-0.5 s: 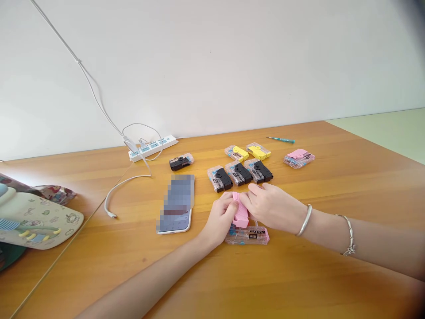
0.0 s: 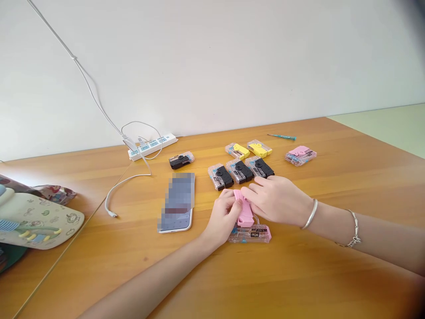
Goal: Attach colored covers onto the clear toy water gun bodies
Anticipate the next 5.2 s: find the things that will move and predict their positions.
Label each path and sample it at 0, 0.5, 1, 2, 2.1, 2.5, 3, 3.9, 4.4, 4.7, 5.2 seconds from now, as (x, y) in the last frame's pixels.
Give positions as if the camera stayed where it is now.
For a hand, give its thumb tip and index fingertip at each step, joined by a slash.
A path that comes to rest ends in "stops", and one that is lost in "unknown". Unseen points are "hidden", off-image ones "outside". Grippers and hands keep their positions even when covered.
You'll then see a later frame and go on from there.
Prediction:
pink plastic water gun cover: (244, 209) (248, 208) (251, 210) (250, 210) (250, 210) (252, 216) (254, 219) (255, 215) (254, 202) (252, 197) (241, 191)
small pink round cap: hidden hidden hidden hidden (262, 202) (263, 210) (264, 213) (265, 213) (265, 203) hidden hidden
left hand: (241, 198)/(239, 218) (249, 202)/(261, 209) (253, 206)/(265, 208) (253, 206)/(265, 211) (253, 206)/(264, 212) (258, 208)/(262, 222) (262, 216)/(260, 227) (260, 216)/(261, 222) (257, 216)/(264, 203) (261, 213)/(267, 208) (243, 194)/(254, 198)
right hand: (249, 195)/(254, 200) (261, 206)/(261, 208) (260, 205)/(256, 204) (260, 204)/(256, 202) (262, 201)/(261, 203) (260, 211)/(259, 213) (261, 214)/(264, 220) (263, 213)/(265, 218) (269, 210)/(264, 212) (264, 210)/(261, 207) (266, 197)/(251, 192)

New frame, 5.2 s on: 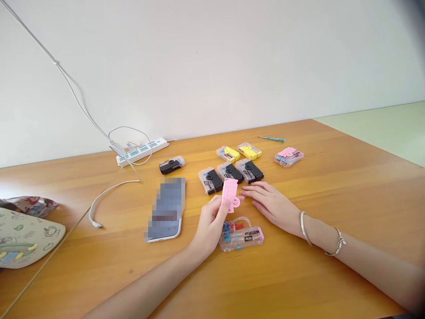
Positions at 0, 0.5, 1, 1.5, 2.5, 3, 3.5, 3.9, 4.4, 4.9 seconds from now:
pink plastic water gun cover: (230, 195) (234, 197) (239, 201) (222, 189) (222, 193) (225, 192) (225, 192) (226, 192) (227, 194) (238, 197)
small pink round cap: (241, 198) (250, 202) (245, 210) (228, 195) (224, 201) (224, 198) (227, 197) (227, 197) (227, 198) hidden
left hand: (230, 198)/(243, 201) (234, 201)/(245, 208) (239, 206)/(239, 227) (221, 193)/(236, 199) (223, 197)/(238, 204) (226, 196)/(233, 211) (229, 198)/(232, 212) (230, 200)/(233, 214) (230, 201)/(231, 215) (239, 206)/(244, 213)
right hand: (255, 199)/(241, 195) (252, 200)/(251, 203) (252, 208)/(249, 212) (252, 209)/(239, 211) (230, 215)/(231, 216) (233, 200)/(235, 201) (231, 198)/(234, 197) (232, 198)/(236, 201) (232, 197)/(238, 200) (236, 198)/(239, 193)

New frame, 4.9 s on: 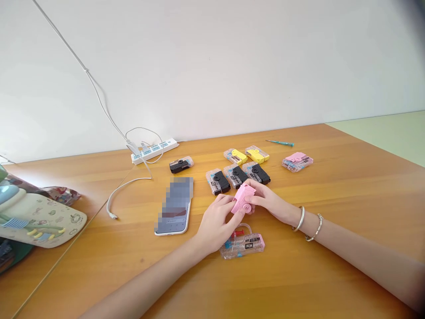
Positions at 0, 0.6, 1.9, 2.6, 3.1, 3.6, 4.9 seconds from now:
pink plastic water gun cover: (244, 198) (249, 179) (249, 188) (247, 196) (247, 201) (251, 202) (245, 196)
clear toy water gun body: (242, 244) (250, 242) (227, 190) (226, 194) (229, 196) stops
left hand: (245, 207)/(249, 214) (235, 262)/(264, 270) (230, 184)/(225, 181) (229, 188)/(226, 185) (233, 192)/(230, 188) stops
right hand: (242, 199)/(245, 194) (252, 185)/(245, 185) (247, 195)/(242, 186) (240, 202)/(233, 194) (239, 206)/(235, 201) (244, 207)/(242, 206) (237, 208)/(235, 197)

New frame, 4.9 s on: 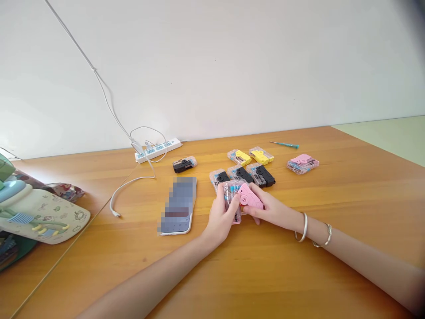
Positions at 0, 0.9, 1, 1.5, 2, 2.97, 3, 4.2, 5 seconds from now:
right hand: (242, 210)/(240, 198) (256, 199)/(251, 189) (255, 201)/(250, 191) (253, 203)/(244, 202) (249, 205)/(241, 199) (249, 197)/(251, 203) (249, 196)/(251, 203) (254, 199)/(251, 194) (251, 196)/(252, 191)

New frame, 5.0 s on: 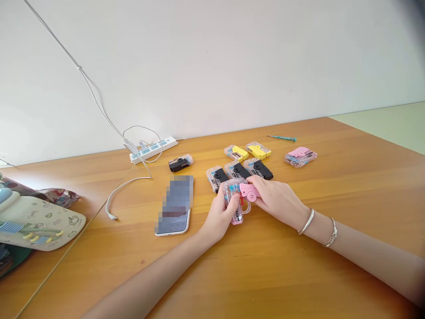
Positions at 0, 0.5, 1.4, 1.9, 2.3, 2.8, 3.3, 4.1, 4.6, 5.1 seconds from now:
left hand: (237, 193)/(238, 191) (239, 196)/(240, 191) (239, 194)/(240, 192) (245, 199)/(240, 187) (239, 194)/(233, 187) stops
right hand: (249, 192)/(249, 187) (250, 192)/(253, 191) (254, 191)/(250, 185) (252, 190)/(249, 185) (250, 194)/(241, 183) (249, 202)/(247, 190) (248, 190)/(251, 200) (247, 188)/(250, 199) stops

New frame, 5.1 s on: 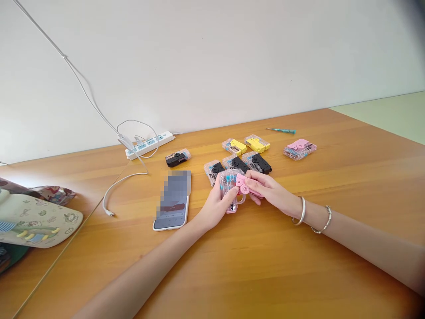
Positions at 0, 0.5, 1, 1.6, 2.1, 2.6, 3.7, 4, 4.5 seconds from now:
pink plastic water gun cover: (246, 183) (245, 184) (246, 184) (249, 185) (250, 183) (248, 185) (245, 185) (245, 185) (280, 143)
clear toy water gun body: (229, 190) (227, 189) (225, 187) (228, 189) (228, 189) (228, 190) (233, 186) (234, 184) (272, 146)
left hand: (238, 186)/(236, 181) (238, 186)/(235, 183) (234, 182)/(232, 180) (236, 184)/(234, 182) (237, 186)/(235, 183) (237, 186)/(236, 181) (232, 185)/(237, 190) (243, 194)/(241, 194) (242, 200)/(254, 202)
right hand: (243, 179)/(248, 191) (243, 182)/(246, 192) (243, 194)/(242, 181) (247, 191)/(242, 182) (243, 189)/(246, 183) (242, 190)/(243, 183) (240, 201)/(238, 167) (243, 201)/(237, 164) (273, 154)/(274, 134)

